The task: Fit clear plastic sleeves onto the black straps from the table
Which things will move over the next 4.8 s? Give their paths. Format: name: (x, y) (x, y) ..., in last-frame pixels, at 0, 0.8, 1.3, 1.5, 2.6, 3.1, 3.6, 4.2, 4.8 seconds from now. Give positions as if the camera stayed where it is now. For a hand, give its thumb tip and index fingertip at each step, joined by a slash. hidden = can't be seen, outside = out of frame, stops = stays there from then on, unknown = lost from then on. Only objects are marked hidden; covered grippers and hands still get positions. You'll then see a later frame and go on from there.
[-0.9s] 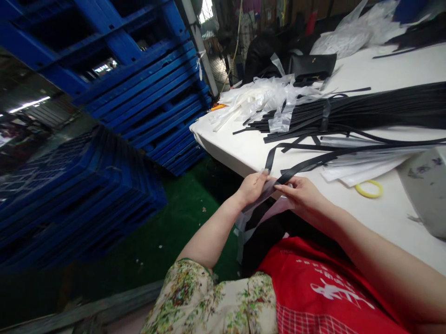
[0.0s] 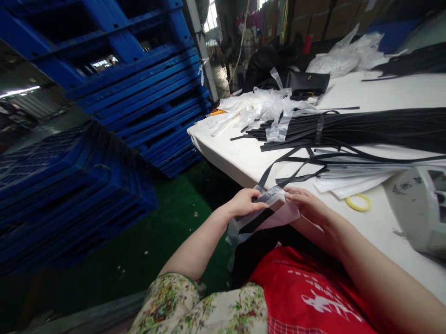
bunch of black straps: (282, 171) (290, 174) (284, 171) (285, 171) (276, 168) (271, 174) (267, 179) (272, 175) (272, 174)
single black strap: hidden hidden hidden hidden (279, 140) (285, 140) (274, 147) (294, 175) (295, 177)
bunch of clear plastic sleeves: (265, 210) (264, 220) (269, 214) (268, 215) (262, 199) (261, 199) (260, 200) (263, 203) (262, 210)
left hand: (272, 207)/(262, 207) (274, 220)/(274, 228) (281, 219)/(278, 220) (279, 218)/(278, 222) (271, 208)/(269, 215) unknown
right hand: (283, 196)/(278, 195) (275, 194)/(271, 198) (280, 215)/(277, 211) (283, 210)/(279, 205) (273, 197)/(273, 200) (292, 125)/(292, 128) (275, 143)/(274, 147) (303, 172)/(294, 174) (280, 190)/(271, 195)

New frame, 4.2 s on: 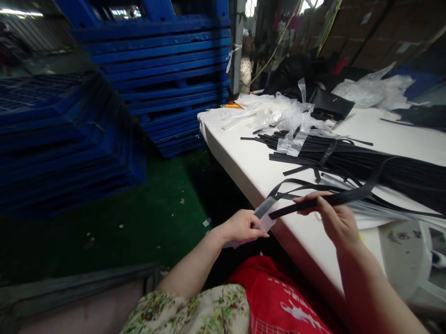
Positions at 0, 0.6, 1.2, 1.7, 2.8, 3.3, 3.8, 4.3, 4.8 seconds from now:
bunch of black straps: (279, 190) (280, 189) (296, 192) (294, 199) (296, 204) (291, 218) (298, 219) (305, 229) (300, 226)
single black strap: (314, 202) (308, 202) (315, 193) (314, 205) (315, 203) (316, 204) (309, 217) (312, 230) (306, 227)
bunch of clear plastic sleeves: (262, 216) (260, 224) (272, 233) (261, 245) (261, 242) (261, 239) (262, 236) (270, 238) (266, 243)
left hand: (269, 238)/(263, 237) (270, 224)/(266, 235) (276, 238)/(284, 220) (279, 236)/(276, 242) (285, 241)/(279, 246) (285, 233)/(277, 239) (283, 238)/(274, 233) (289, 251)/(284, 221) (286, 229)/(289, 235)
right hand: (319, 200)/(307, 198) (285, 209)/(272, 209) (285, 204)/(283, 201) (284, 207)/(278, 206) unknown

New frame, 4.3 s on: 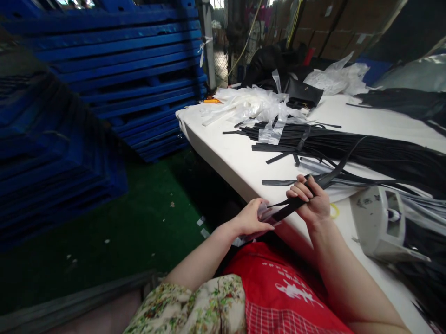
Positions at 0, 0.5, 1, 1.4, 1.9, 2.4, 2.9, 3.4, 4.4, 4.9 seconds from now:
bunch of black straps: (287, 208) (283, 206) (281, 210) (276, 212) (279, 211) (278, 206) (278, 201) (278, 200) (250, 157) (239, 160)
single black strap: (291, 207) (287, 205) (285, 208) (278, 210) (281, 209) (281, 204) (280, 198) (280, 198) (252, 154) (241, 157)
bunch of clear plastic sleeves: (258, 223) (255, 228) (253, 239) (252, 237) (253, 237) (252, 229) (253, 226) (251, 227) (220, 211) (217, 213)
left hand: (275, 231)/(269, 205) (272, 212)/(275, 217) (276, 230)/(274, 234) (281, 238)/(275, 230) (276, 236)/(268, 240) (277, 228)/(266, 231) (282, 225)/(267, 226) (277, 231)/(263, 228) (253, 186)/(245, 196) (249, 184)/(239, 193)
right hand: (307, 177)/(304, 180) (304, 176)/(297, 177) (296, 181)/(288, 180) (288, 183)/(283, 186) (290, 183)/(284, 185) (285, 183)/(283, 185) (281, 177)/(276, 180) (293, 166)/(293, 165) (263, 96)/(267, 96) (241, 121)/(241, 122)

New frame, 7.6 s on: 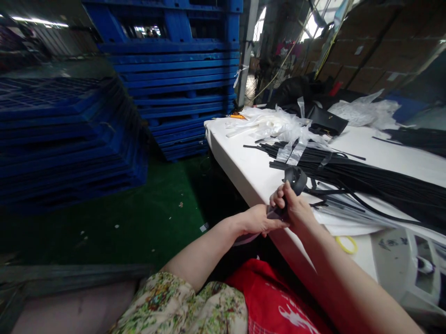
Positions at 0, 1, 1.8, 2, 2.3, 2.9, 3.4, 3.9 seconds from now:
bunch of black straps: (289, 190) (283, 210) (282, 213) (280, 213) (284, 216) (321, 169) (342, 151) (360, 139)
single black strap: (293, 184) (293, 207) (292, 211) (292, 211) (296, 214) (365, 163) (412, 140) outside
bunch of clear plastic sleeves: (254, 232) (252, 238) (253, 241) (250, 243) (252, 243) (267, 215) (273, 207) (276, 203)
left hand: (292, 228)/(275, 228) (289, 231)/(276, 238) (293, 248)/(274, 241) (294, 243)/(274, 239) (296, 249)/(277, 242) (354, 216)/(321, 203) (426, 189)/(358, 180) outside/(377, 172)
right hand: (288, 180)/(284, 193) (309, 167)/(306, 175) (298, 188)/(290, 195) (291, 193)/(284, 200) (317, 177)/(308, 185) outside outside unknown

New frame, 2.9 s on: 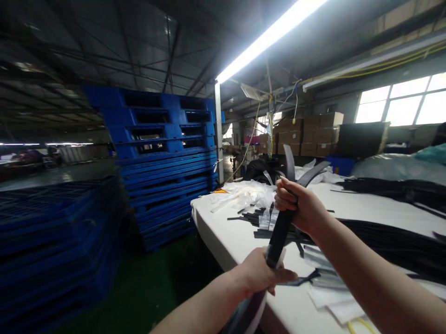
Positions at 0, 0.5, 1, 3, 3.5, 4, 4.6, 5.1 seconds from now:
bunch of black straps: (279, 237) (283, 220) (287, 211) (272, 278) hidden outside hidden hidden
single black strap: (280, 233) (283, 220) (287, 210) (269, 277) hidden outside hidden hidden
bunch of clear plastic sleeves: (252, 304) (253, 290) (254, 283) (272, 278) hidden hidden hidden hidden
left hand: (301, 280)/(280, 272) (308, 246)/(285, 246) (315, 241)/(289, 238) (172, 197)/(178, 200) unknown
right hand: (280, 180)/(281, 187) (279, 176)/(279, 192) (290, 158)/(290, 173) unknown

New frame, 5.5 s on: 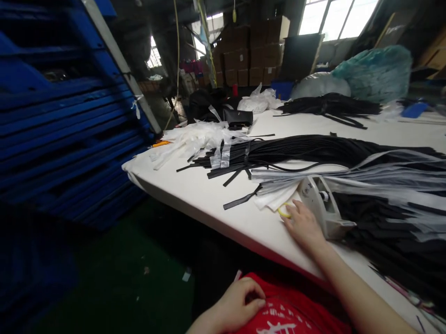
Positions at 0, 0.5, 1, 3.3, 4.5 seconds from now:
single clear plastic sleeve: hidden hidden (265, 200) (192, 294) (226, 250)
left hand: (265, 304)/(266, 302) (263, 301)/(264, 299) (260, 299)/(262, 296) outside (235, 252)/(238, 270)
right hand: (285, 216)/(287, 207) (276, 208)/(275, 204) (266, 204)/(269, 208) (207, 257)/(218, 257) (270, 212)/(269, 214)

